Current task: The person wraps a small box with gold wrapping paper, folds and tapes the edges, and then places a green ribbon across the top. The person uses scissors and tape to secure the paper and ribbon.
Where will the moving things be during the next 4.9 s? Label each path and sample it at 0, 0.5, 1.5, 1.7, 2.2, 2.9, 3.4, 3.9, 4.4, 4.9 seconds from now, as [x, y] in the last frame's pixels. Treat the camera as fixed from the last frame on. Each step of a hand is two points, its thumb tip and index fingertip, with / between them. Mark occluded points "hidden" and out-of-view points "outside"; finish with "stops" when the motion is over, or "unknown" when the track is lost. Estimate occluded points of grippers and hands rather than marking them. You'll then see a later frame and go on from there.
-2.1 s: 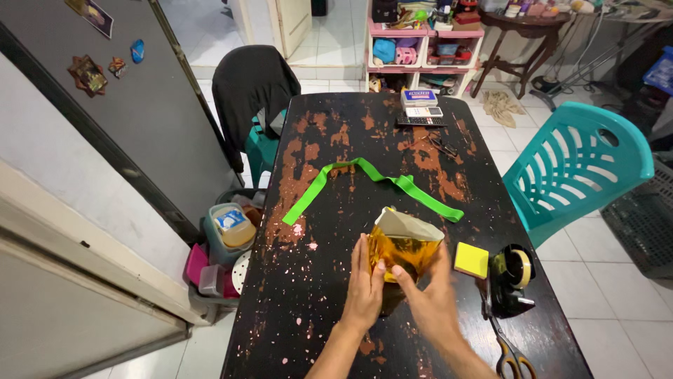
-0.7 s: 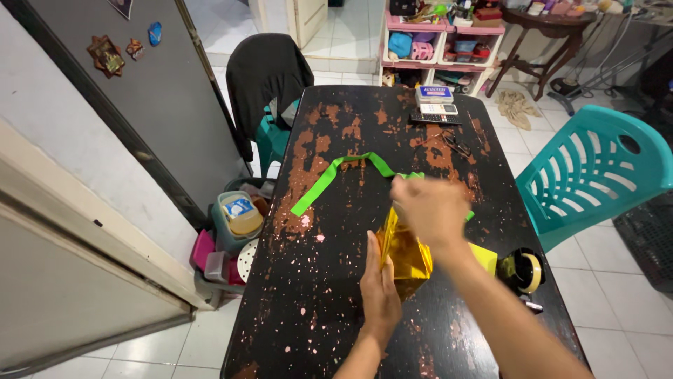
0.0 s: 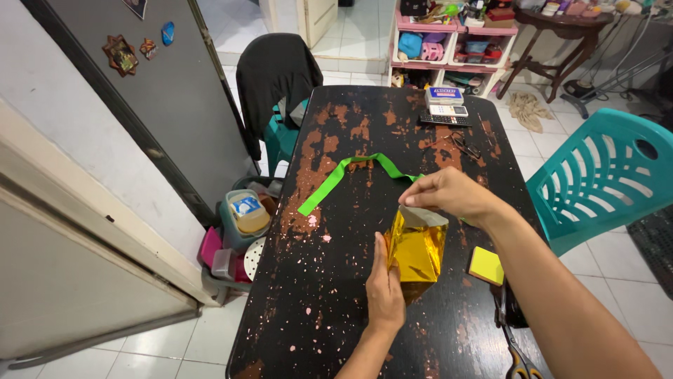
box wrapped in gold paper: [416, 253] [417, 253] [418, 246] [417, 246] [399, 253] [417, 257] [415, 249] [408, 235] [410, 238] [407, 245]
left hand: [390, 264]/[377, 233] [390, 265]/[377, 234] [401, 257]/[379, 240] [400, 259]/[382, 240] [393, 259]/[382, 244] [392, 257]/[381, 242] [395, 256]/[383, 240] [425, 277]/[423, 244] [428, 280]/[423, 244] [387, 252]/[375, 233]
right hand: [410, 203]/[402, 202] [410, 202]/[407, 196] [425, 260]/[455, 237] [427, 244]/[426, 248] [406, 241]/[401, 213] [403, 218]/[403, 223] [430, 255]/[433, 259] [429, 250]/[433, 256] [460, 206]/[459, 216] [423, 258]/[425, 256]

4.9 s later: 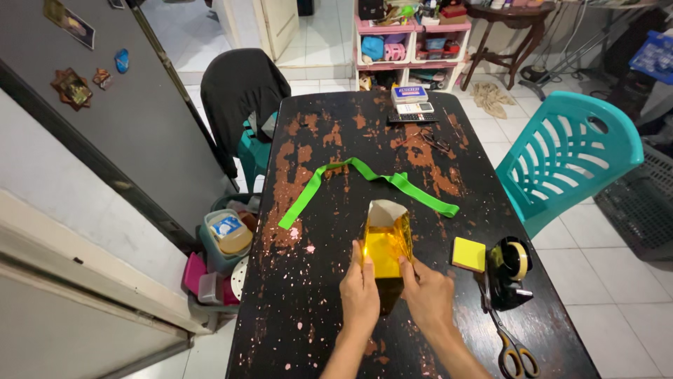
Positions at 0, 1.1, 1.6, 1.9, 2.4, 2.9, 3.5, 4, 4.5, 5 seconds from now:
box wrapped in gold paper: [387, 248] [394, 247] [391, 263] [392, 270] [392, 264] [391, 262] [394, 263] [393, 263] [396, 265] [389, 265]
left hand: [368, 259]/[355, 240] [385, 271]/[380, 245] [375, 245]/[383, 239] [376, 242]/[384, 234] [377, 242]/[384, 235] [379, 242]/[385, 232] [382, 244]/[390, 236] [380, 243]/[388, 235] [383, 244]/[387, 236] [392, 250]/[397, 243]
right hand: [403, 260]/[405, 257] [387, 248]/[407, 248] [394, 244]/[418, 216] [381, 238]/[386, 231] [404, 221]/[405, 218] [394, 231]/[420, 203] [414, 213]/[406, 211] [421, 214]/[423, 195] [409, 218]/[412, 220] [402, 267]/[412, 249]

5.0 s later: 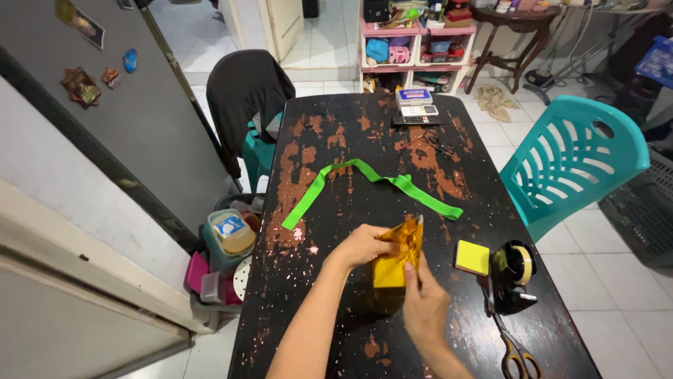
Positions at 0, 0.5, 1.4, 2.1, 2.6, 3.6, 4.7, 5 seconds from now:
left hand: [397, 250]/[402, 243] [398, 241]/[406, 238] [394, 238]/[397, 227] [385, 222]/[392, 226] [375, 256]/[382, 237] [387, 226]/[401, 222] [400, 220]/[395, 223] [353, 222]/[369, 216]
right hand: [407, 267]/[418, 250] [395, 275]/[410, 254] [382, 282]/[404, 251] [380, 284]/[392, 254] [418, 255]/[422, 234] [398, 247]/[394, 244] [403, 243]/[397, 240] [400, 240]/[395, 240]

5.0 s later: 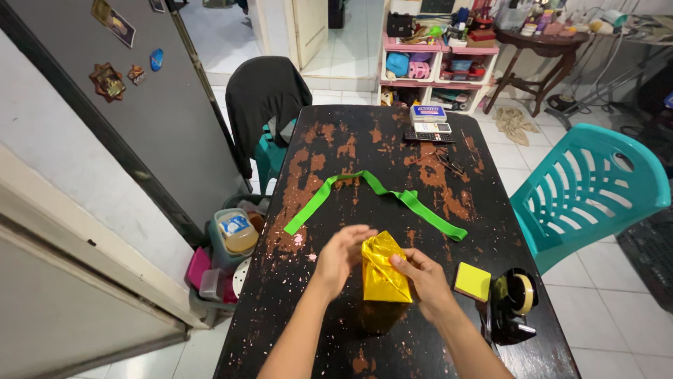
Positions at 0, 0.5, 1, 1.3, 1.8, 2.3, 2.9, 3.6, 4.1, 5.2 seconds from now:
left hand: [349, 235]/[366, 230] [371, 260]/[378, 260] [369, 251]/[379, 252] [390, 263]/[384, 256] [388, 266]/[384, 259] [387, 263]/[384, 251] [389, 263]/[384, 252] [389, 266]/[381, 254] [375, 258]/[377, 256] [374, 261]/[361, 244]
right hand: [395, 258]/[390, 257] [397, 257]/[390, 259] [393, 257]/[390, 260] [394, 261]/[390, 239] [380, 258]/[375, 253] [356, 237]/[392, 238] [396, 243]/[393, 253] [387, 232]/[387, 244] [388, 246]/[387, 256] [381, 245]/[376, 240]

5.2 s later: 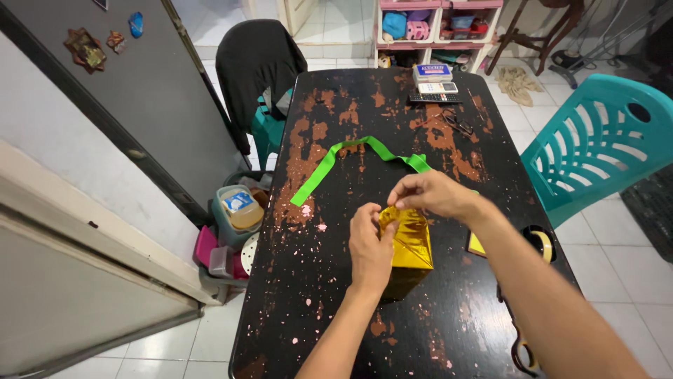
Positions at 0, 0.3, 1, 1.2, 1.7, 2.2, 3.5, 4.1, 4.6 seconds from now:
left hand: [393, 223]/[378, 206] [398, 224]/[387, 210] [396, 228]/[395, 220] [398, 233]/[391, 221] [394, 230]/[388, 221] [392, 226]/[385, 227] [392, 210]/[395, 219] [404, 223]/[405, 218] [402, 225]/[405, 219]
right hand: [399, 206]/[393, 203] [403, 207]/[397, 202] [406, 213]/[398, 207] [405, 205]/[401, 201] [411, 216]/[395, 210] [402, 211]/[403, 204] [408, 228]/[407, 222] [404, 208]/[404, 213] [404, 196]/[402, 202]

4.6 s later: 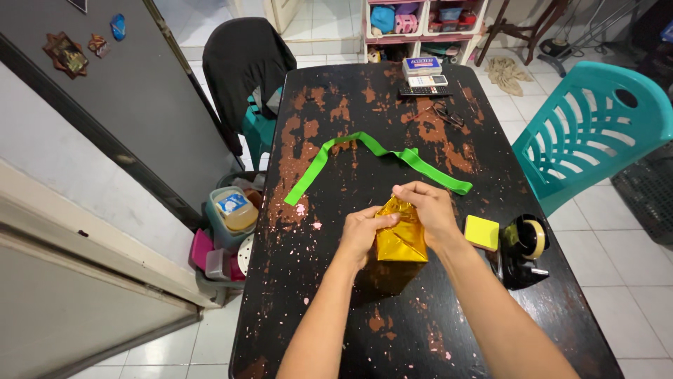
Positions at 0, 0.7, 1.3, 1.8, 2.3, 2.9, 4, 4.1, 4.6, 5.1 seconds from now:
box wrapped in gold paper: [400, 244] [397, 247] [398, 250] [391, 251] [389, 254] [399, 242] [402, 245] [402, 243] [403, 245] [389, 246]
left hand: [395, 218]/[398, 212] [383, 217]/[388, 213] [386, 222]/[394, 212] [385, 225]/[394, 214] [385, 252]/[394, 219] [383, 255]/[397, 231] [385, 265]/[395, 228] [386, 264]/[394, 228] [384, 265]/[394, 232] [370, 267]/[380, 236]
right hand: [396, 189]/[394, 195] [413, 215]/[406, 213] [414, 221]/[405, 212] [405, 232]/[400, 218] [390, 246]/[398, 218] [388, 245]/[401, 251] [544, 261]/[544, 261] [555, 268]/[556, 273] [527, 264]/[526, 267] [542, 258]/[536, 265]

